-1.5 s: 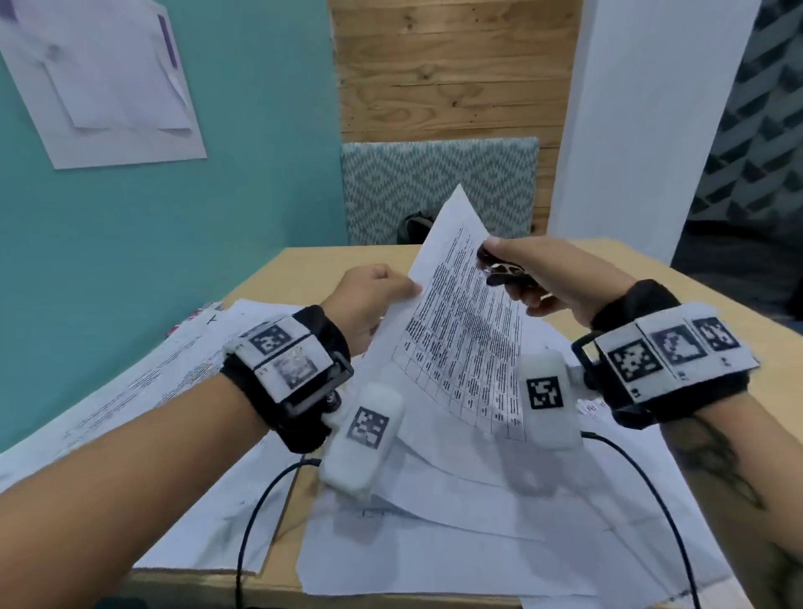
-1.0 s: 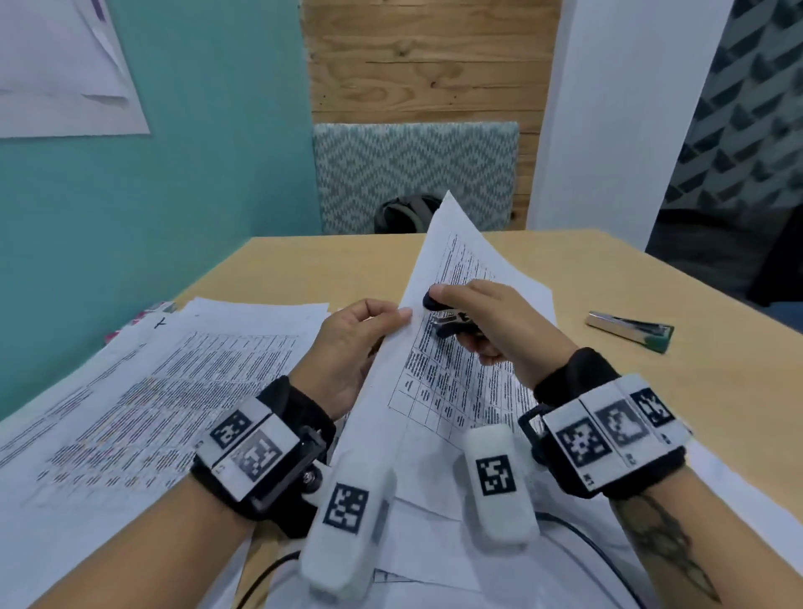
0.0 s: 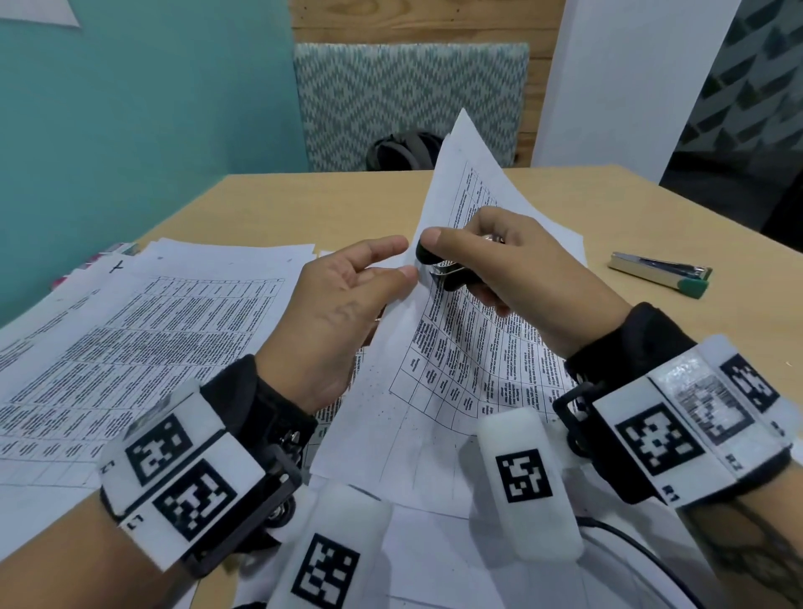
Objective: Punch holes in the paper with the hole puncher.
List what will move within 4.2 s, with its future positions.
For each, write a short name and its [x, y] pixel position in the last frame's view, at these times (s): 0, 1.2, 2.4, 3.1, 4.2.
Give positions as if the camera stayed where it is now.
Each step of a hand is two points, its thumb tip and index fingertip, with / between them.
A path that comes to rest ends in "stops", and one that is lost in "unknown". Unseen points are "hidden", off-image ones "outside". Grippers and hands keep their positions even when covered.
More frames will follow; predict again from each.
black staple remover: [444, 267] [454, 282] [475, 257] [723, 278] [442, 267]
stapled printed sheets: [464, 342] [467, 353] [469, 355] [490, 370] [454, 368]
left hand: [418, 268]/[416, 238] [439, 296]/[434, 278] [428, 304]/[424, 293] [407, 316]/[395, 309] [417, 292]/[440, 288]
right hand: [418, 229]/[457, 256] [426, 255]/[452, 266] [445, 231]/[450, 252] [694, 272]/[742, 303] [418, 240]/[436, 282]

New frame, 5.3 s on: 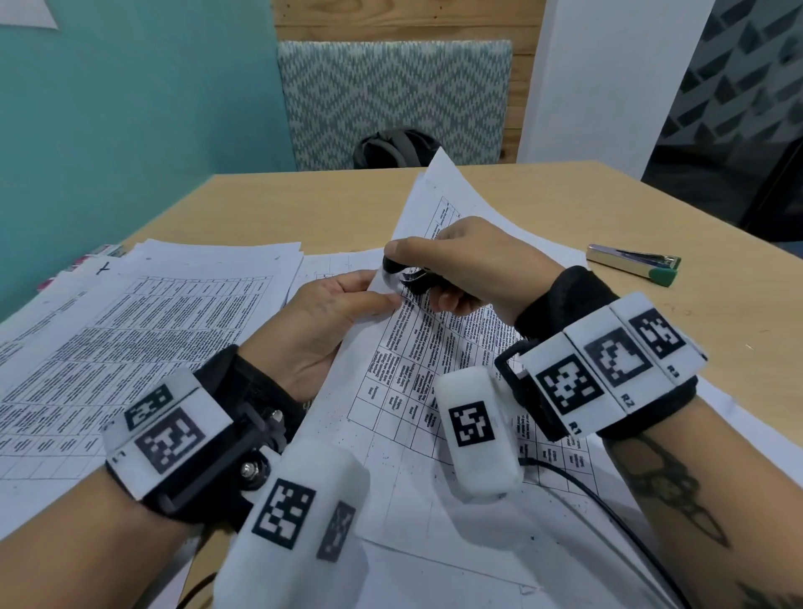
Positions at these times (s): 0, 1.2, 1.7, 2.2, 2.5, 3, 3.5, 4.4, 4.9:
black staple remover: [412, 274] [408, 281] [406, 286] [417, 276] [410, 279] [597, 245] [698, 275] [458, 224] [434, 339]
stapled printed sheets: [433, 362] [435, 361] [432, 366] [434, 352] [434, 356] [449, 359] [483, 349] [199, 332] [82, 399]
left hand: [405, 307]/[417, 284] [392, 297]/[387, 298] [398, 297]/[388, 298] [412, 291]/[403, 292] [405, 272]/[398, 289] [371, 281]/[369, 295] [392, 274]/[372, 278] [100, 278]/[99, 298] outside
right hand: [384, 248]/[414, 274] [382, 263]/[399, 291] [383, 265]/[396, 289] [393, 261]/[406, 280] [382, 265]/[405, 281] [569, 228]/[586, 254] [686, 262]/[727, 271] [444, 202]/[450, 238] [422, 340]/[433, 345]

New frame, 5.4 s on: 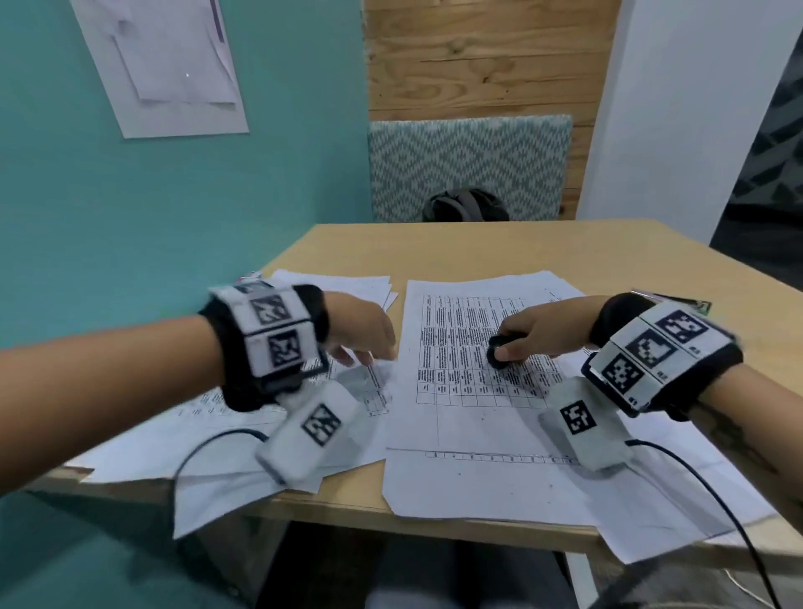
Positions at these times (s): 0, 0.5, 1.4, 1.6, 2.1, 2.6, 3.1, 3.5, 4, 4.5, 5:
black staple remover: [502, 349] [504, 349] [500, 350] [499, 342] [480, 267] [476, 282] [473, 280] [473, 282] [475, 286] stops
stapled printed sheets: [474, 364] [474, 364] [480, 366] [478, 359] [497, 335] [499, 343] stops
left hand: [394, 349]/[389, 345] [312, 444]/[369, 359] [436, 349]/[413, 348] [438, 330]/[426, 322] [473, 307]/[470, 302] [464, 298]/[475, 292] [470, 307]/[468, 290] [467, 300]/[481, 292] [457, 292]/[470, 294] [458, 293]/[471, 296] [463, 296]/[467, 297]
right hand: [491, 353]/[505, 354] [495, 352]/[508, 354] [488, 346]/[499, 349] [489, 336]/[501, 346] [465, 243]/[466, 269] [462, 264]/[468, 295] [457, 261]/[467, 295] [456, 263]/[464, 298] [459, 261]/[459, 295] [461, 267]/[461, 289] [461, 272]/[474, 297]

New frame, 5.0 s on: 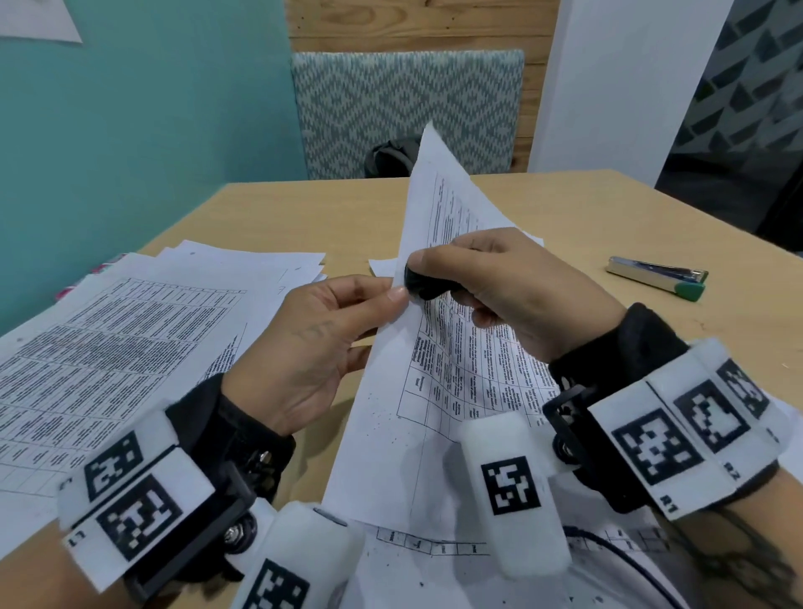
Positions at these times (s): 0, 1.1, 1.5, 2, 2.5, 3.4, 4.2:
black staple remover: [428, 281] [449, 276] [471, 257] [706, 294] [572, 233] [410, 280] [427, 285]
stapled printed sheets: [462, 355] [460, 353] [455, 339] [477, 358] [482, 351] [462, 357] [467, 364]
left hand: [410, 298]/[416, 296] [406, 310]/[398, 321] [399, 301]/[399, 290] [401, 319]/[406, 310] [401, 299]/[408, 295] [404, 301]/[418, 289] [410, 297]/[409, 303]
right hand: [406, 257]/[427, 290] [427, 248]/[432, 282] [450, 230]/[449, 265] [690, 291]/[743, 304] [545, 202]/[550, 255] [386, 252]/[434, 292] [405, 260]/[416, 294]

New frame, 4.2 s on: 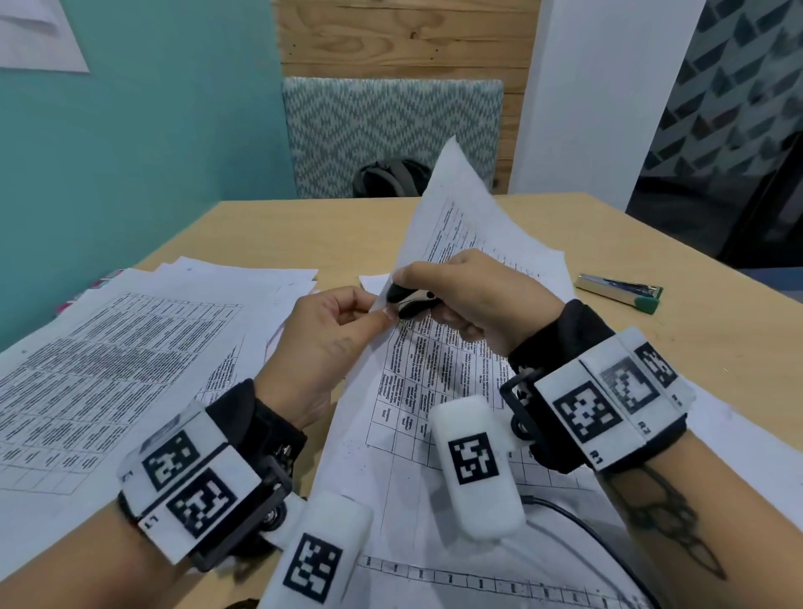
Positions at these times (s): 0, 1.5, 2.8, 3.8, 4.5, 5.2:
black staple remover: [413, 299] [537, 303] [535, 313] [523, 318] [535, 285] [476, 269]
stapled printed sheets: [449, 370] [84, 402] [147, 398] stops
stapled printed sheets: hidden [492, 366] [489, 366] [500, 367] [496, 337] [484, 341]
left hand: [397, 310]/[397, 314] outside [459, 378]/[408, 360] [456, 363]/[423, 349] [445, 322]/[440, 324] [435, 293]/[444, 297]
right hand: [393, 277]/[403, 307] [526, 270]/[513, 302] [530, 280]/[521, 319] [513, 286]/[510, 332] [531, 249]/[518, 289] [450, 231]/[461, 266]

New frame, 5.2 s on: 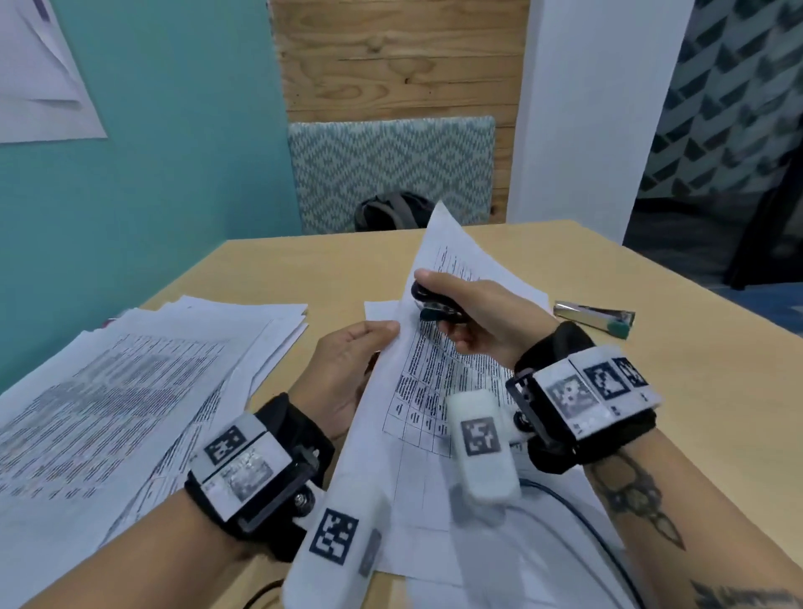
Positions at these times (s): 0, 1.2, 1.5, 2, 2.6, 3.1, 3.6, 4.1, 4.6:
black staple remover: [437, 304] [422, 338] [427, 342] [430, 345] [430, 350] [426, 360] [434, 354] [498, 346] [437, 326]
stapled printed sheets: [449, 370] [448, 402] [447, 401] [440, 404] [438, 409] [433, 416] [440, 409] [440, 401] [442, 397]
left hand: [401, 326]/[410, 330] [402, 337]/[414, 342] [404, 339]/[416, 344] [414, 353]/[411, 357] [414, 340]/[399, 361] [409, 359]/[393, 370] [418, 359]/[415, 368] [382, 370]/[392, 358] [403, 361]/[428, 339]
right hand: [410, 270]/[423, 301] [392, 308]/[398, 341] [396, 316]/[413, 343] [398, 323]/[403, 347] [401, 329]/[405, 352] [395, 341]/[410, 364] [405, 337]/[414, 358] [471, 336]/[491, 359] [408, 289]/[420, 334]

